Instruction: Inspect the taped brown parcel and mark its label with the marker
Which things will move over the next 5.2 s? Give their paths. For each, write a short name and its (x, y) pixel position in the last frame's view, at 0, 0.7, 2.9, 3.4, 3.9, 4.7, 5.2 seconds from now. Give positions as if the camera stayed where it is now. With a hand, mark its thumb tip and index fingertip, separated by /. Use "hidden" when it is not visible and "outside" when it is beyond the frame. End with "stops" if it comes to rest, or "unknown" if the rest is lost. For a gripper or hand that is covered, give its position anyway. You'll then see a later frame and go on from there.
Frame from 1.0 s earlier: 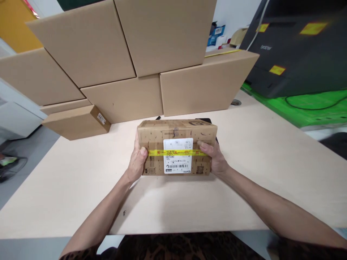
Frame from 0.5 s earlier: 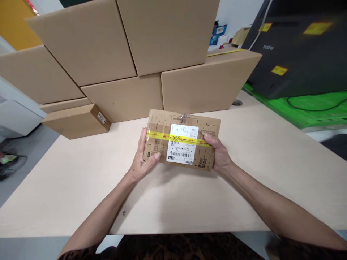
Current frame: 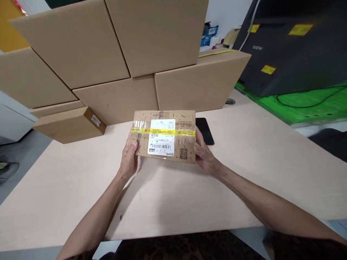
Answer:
brown parcel with yellow tape: (163, 136) (163, 139) (166, 148) (157, 144) (156, 142) (170, 141) (173, 151)
left hand: (138, 139)/(138, 127) (136, 137)/(140, 131) (120, 138)/(144, 134) (126, 139)/(142, 133) (152, 151)/(134, 131) (153, 161)/(151, 149) (140, 146)/(147, 141)
right hand: (192, 145)/(189, 122) (194, 135)/(183, 127) (177, 183)/(174, 170) (178, 173)/(166, 164) (170, 182)/(159, 174) unknown

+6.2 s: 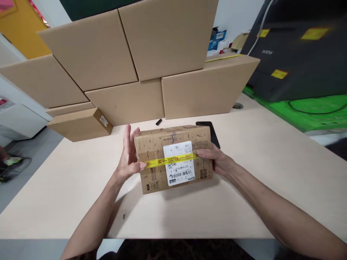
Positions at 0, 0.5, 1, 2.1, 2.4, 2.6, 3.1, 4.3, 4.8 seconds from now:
brown parcel with yellow tape: (173, 158) (172, 148) (172, 152) (179, 153) (194, 131) (192, 126) (167, 130) (170, 140) (182, 139)
left hand: (146, 164)/(130, 123) (144, 160)/(132, 126) (145, 173)/(129, 124) (160, 159)/(155, 132) (147, 156)/(146, 130) (167, 168)/(155, 134) (145, 145)/(143, 129) (161, 168)/(162, 159) (170, 172)/(174, 166)
right hand: (195, 153)/(182, 139) (193, 168)/(200, 128) (195, 174)/(201, 127) (193, 156)/(188, 136) (207, 137)/(203, 125) (203, 139)/(196, 127) (201, 138)/(192, 129) (205, 130)/(189, 138) (199, 142)/(195, 136)

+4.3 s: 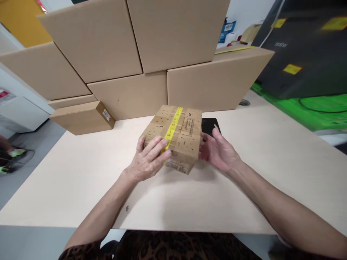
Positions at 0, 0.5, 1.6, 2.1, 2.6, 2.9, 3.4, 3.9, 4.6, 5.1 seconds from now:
brown parcel with yellow tape: (173, 136) (186, 135) (183, 155) (180, 159) (191, 137) (190, 127) (171, 123) (154, 124) (158, 128) (160, 129)
black marker: (190, 126) (190, 126) (190, 126) (190, 126) hidden hidden hidden (192, 135) (205, 128) (198, 118)
left hand: (164, 163)/(166, 154) (172, 167)/(178, 162) (149, 138)/(152, 132) unknown
right hand: (212, 125)/(193, 134) (205, 137)/(199, 131) (200, 134)/(189, 131) (194, 164)/(188, 139) (194, 164)/(192, 141) (199, 141)/(199, 123) (191, 148)/(188, 131) (198, 141)/(187, 140) (200, 128)/(202, 126) (204, 110)/(204, 113)

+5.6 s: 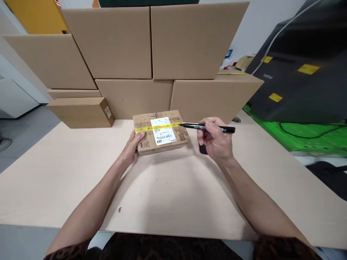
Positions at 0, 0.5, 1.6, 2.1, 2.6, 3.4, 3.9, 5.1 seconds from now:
brown parcel with yellow tape: (160, 132) (160, 132) (157, 133) (155, 135) (157, 137) (148, 139) stops
black marker: (207, 127) (202, 133) (196, 134) (194, 166) (180, 172) stops
smartphone with red edge: (204, 146) (204, 146) (204, 146) (204, 146) (205, 140) (203, 139) (171, 140) (170, 140)
left hand: (147, 131)/(145, 128) (147, 131)/(145, 128) (147, 131)/(145, 128) (145, 129)/(146, 133) (147, 129)/(148, 132) (142, 132)/(128, 121) (170, 155)/(168, 133) (171, 156)/(167, 136)
right hand: (203, 120)/(202, 124) (188, 129)/(190, 134) (184, 130)/(189, 138) (201, 162)/(189, 163) (197, 148)/(197, 141) (197, 136)/(208, 136) (177, 138)/(185, 128) (175, 146)/(181, 136)

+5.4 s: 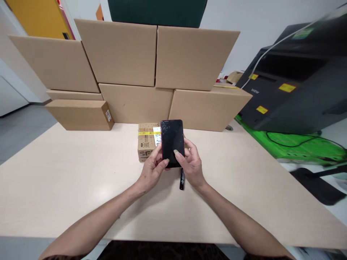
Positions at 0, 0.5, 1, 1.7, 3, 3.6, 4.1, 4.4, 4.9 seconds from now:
brown parcel with yellow tape: (155, 142) (155, 142) (155, 142) (155, 142) (162, 133) (167, 140) (173, 138) (174, 137) (168, 143)
smartphone with red edge: (172, 143) (172, 142) (200, 141) (201, 147) stops
left hand: (171, 160)/(166, 139) (170, 158)/(165, 138) (166, 155)/(162, 137) (161, 150)/(155, 132) (142, 136)/(136, 123) (142, 138)/(143, 129) (150, 153)/(148, 130) (142, 142)/(145, 127) (139, 131)/(154, 137)
right hand: (175, 151)/(180, 139) (175, 154)/(174, 150) (202, 150)/(205, 152) (200, 153)/(209, 155) (186, 138)/(180, 130) (182, 148)/(178, 128) (192, 142)/(181, 130) (190, 130)/(178, 132) (201, 149)/(183, 123)

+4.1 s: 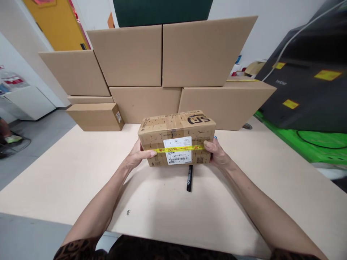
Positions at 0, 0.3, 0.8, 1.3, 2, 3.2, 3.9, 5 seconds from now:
brown parcel with yellow tape: (177, 139) (178, 138) (172, 144) (182, 143) (182, 145) (165, 137) (180, 137) (172, 141)
left hand: (157, 153)/(156, 129) (149, 142)/(153, 127) (147, 131)/(162, 137) (136, 146)/(149, 124) (159, 171)/(134, 126) (138, 131)/(149, 129) (133, 138)/(155, 135) (139, 130)/(147, 130)
right hand: (200, 142)/(190, 130) (199, 129)/(186, 131) (209, 150)/(190, 123) (200, 126)/(195, 123) (203, 124)/(197, 119) (187, 160)/(184, 118) (205, 132)/(206, 107) (184, 162)/(200, 109)

